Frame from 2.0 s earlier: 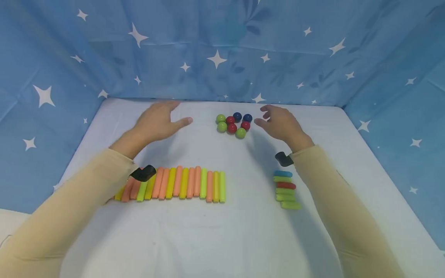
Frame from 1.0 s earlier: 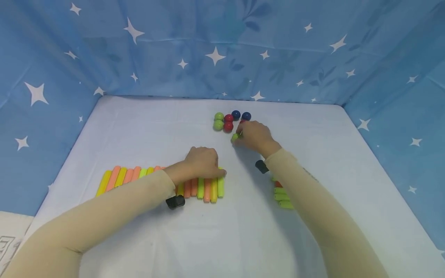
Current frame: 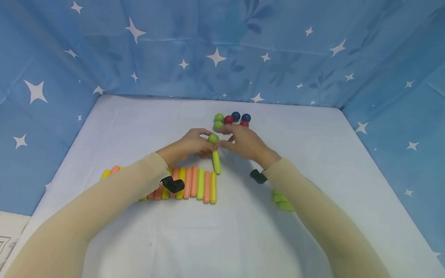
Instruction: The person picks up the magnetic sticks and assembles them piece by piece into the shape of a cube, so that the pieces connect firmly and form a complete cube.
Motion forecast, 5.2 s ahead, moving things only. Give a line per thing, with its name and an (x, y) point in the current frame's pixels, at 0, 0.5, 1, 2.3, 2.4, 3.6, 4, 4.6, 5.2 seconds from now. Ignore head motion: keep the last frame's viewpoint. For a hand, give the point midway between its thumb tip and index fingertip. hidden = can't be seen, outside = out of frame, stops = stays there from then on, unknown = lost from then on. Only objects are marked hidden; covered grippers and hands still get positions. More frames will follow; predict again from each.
green magnetic ball: (213, 139) (203, 129) (210, 136) (211, 139) (211, 139) (213, 140) (214, 141) (215, 140) (212, 144)
long lime-green magnetic stick: (216, 160) (207, 148) (209, 156) (213, 158) stops
long yellow magnetic stick: (213, 188) (215, 193) (236, 155) (228, 141) (229, 139) (230, 143) stops
red magnetic ball: (244, 124) (244, 124) (244, 124) (250, 135) (247, 138) (247, 143) (248, 140) (249, 146) (249, 146)
long orange magnetic stick: (207, 188) (207, 188) (207, 188) (207, 188) (207, 188) (207, 188) (207, 188) (208, 191) (221, 187)
left hand: (219, 141) (208, 131) (215, 137) (216, 140) (216, 140) (218, 139) (218, 141) stops
right hand: (220, 142) (219, 184) (247, 157) (251, 136) (248, 139) (247, 146) (246, 143) (210, 185) (230, 196)

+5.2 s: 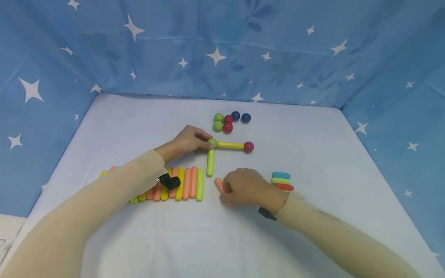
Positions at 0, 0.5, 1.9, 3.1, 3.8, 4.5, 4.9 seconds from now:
long orange magnetic stick: (221, 188) (250, 168) (250, 161) stops
red magnetic ball: hidden hidden (229, 127) (212, 181) stops
dark blue magnetic ball: (245, 117) (245, 117) (245, 117) (245, 117) (245, 118) (263, 140) (261, 175)
right hand: (230, 196) (257, 174) (231, 129) (216, 173) (250, 123) (269, 140) (265, 173)

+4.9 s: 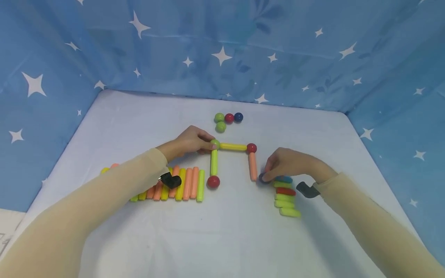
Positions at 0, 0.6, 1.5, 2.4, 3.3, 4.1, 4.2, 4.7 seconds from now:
dark blue magnetic ball: (264, 178) (256, 184) (256, 184) (256, 184) hidden (255, 186) stops
long lime-green magnetic stick: (201, 186) (201, 186) (201, 187) (220, 214) (228, 183) (235, 186) stops
left hand: (219, 145) (219, 145) (219, 145) (220, 149) (224, 187) (227, 182) (228, 170) (219, 142)
right hand: (268, 176) (260, 175) (212, 190) (226, 218) (233, 187) (258, 192) (259, 191) (283, 183)

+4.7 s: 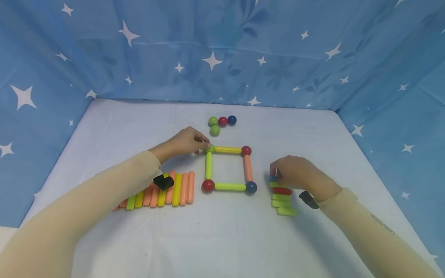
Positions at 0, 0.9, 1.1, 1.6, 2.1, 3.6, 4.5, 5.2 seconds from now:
short blue magnetic stick: (274, 179) (250, 150) (229, 152) (216, 155) hidden (219, 159) (219, 159) (222, 161)
long orange magnetic stick: (191, 188) (191, 188) (191, 188) (191, 188) (191, 188) (233, 167) (234, 172) (235, 172)
left hand: (213, 145) (214, 146) (214, 145) (214, 146) (213, 145) (217, 154) (217, 156) (226, 163)
right hand: (278, 182) (257, 156) (237, 156) (222, 158) (206, 173) (240, 172) stops

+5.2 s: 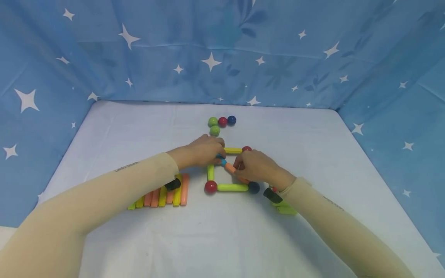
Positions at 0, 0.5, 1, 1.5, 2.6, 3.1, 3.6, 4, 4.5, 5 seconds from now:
long orange magnetic stick: (234, 171) (234, 171) (258, 170) (268, 195) (233, 173) (229, 174) (234, 178) stops
left hand: (226, 162) (226, 162) (225, 163) (225, 162) (224, 163) (223, 164) (220, 150) (217, 152) (215, 149) (187, 166)
right hand: (238, 174) (238, 173) (256, 177) (270, 198) (233, 170) (232, 173) (257, 188) (260, 201) (261, 201) (269, 192)

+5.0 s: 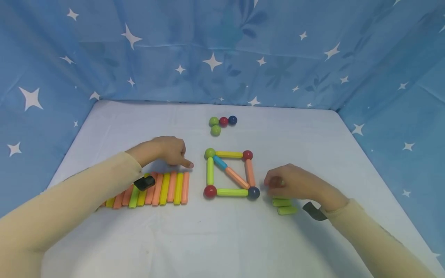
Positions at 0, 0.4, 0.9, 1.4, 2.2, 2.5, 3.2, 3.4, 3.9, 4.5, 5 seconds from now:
green magnetic ball: (210, 154) (210, 154) (210, 154) (210, 154) (210, 154) (210, 154) (210, 154) (210, 154) (211, 151) (208, 144) (208, 144)
long yellow magnetic stick: (229, 154) (229, 154) (229, 154) (229, 154) (229, 154) (229, 154) (229, 154) (229, 154) (229, 154) (225, 146) (225, 146)
red magnetic ball: (248, 155) (248, 155) (248, 155) (248, 155) (248, 155) (248, 155) (248, 155) (248, 155) (247, 155) (243, 146) (243, 146)
long orange magnetic stick: (250, 172) (250, 172) (250, 172) (250, 172) (250, 172) (250, 172) (250, 172) (250, 172) (248, 164) (246, 160) (246, 160)
red magnetic ball: (210, 192) (210, 192) (210, 192) (210, 192) (210, 192) (210, 192) (210, 192) (210, 192) (210, 191) (208, 182) hidden
long lime-green magnetic stick: (232, 193) (232, 193) (232, 193) (232, 193) (232, 193) (232, 193) (232, 193) (232, 193) (230, 191) (225, 181) (225, 181)
long orange magnetic stick: (237, 178) (237, 178) (237, 178) (237, 178) (237, 178) (237, 178) (237, 178) (237, 178) (235, 175) (231, 165) (231, 165)
long orange magnetic stick: (185, 188) (186, 189) (190, 184) (195, 183) (210, 172) (212, 180) (213, 185) (212, 183) (211, 180) (210, 170) (209, 172)
green magnetic ball: (216, 130) (216, 130) (216, 130) (215, 130) (230, 139) (222, 141) (216, 171) (215, 170) (215, 167) (212, 155) (212, 158)
left hand: (188, 166) (188, 174) (190, 172) (195, 172) (215, 168) (217, 179) (221, 176) (221, 170) (220, 166) (216, 154) (217, 158)
right hand: (270, 191) (257, 163) (230, 139) (217, 135) (230, 139) (225, 141) (218, 172) (230, 169) (249, 194) (229, 193) (189, 205)

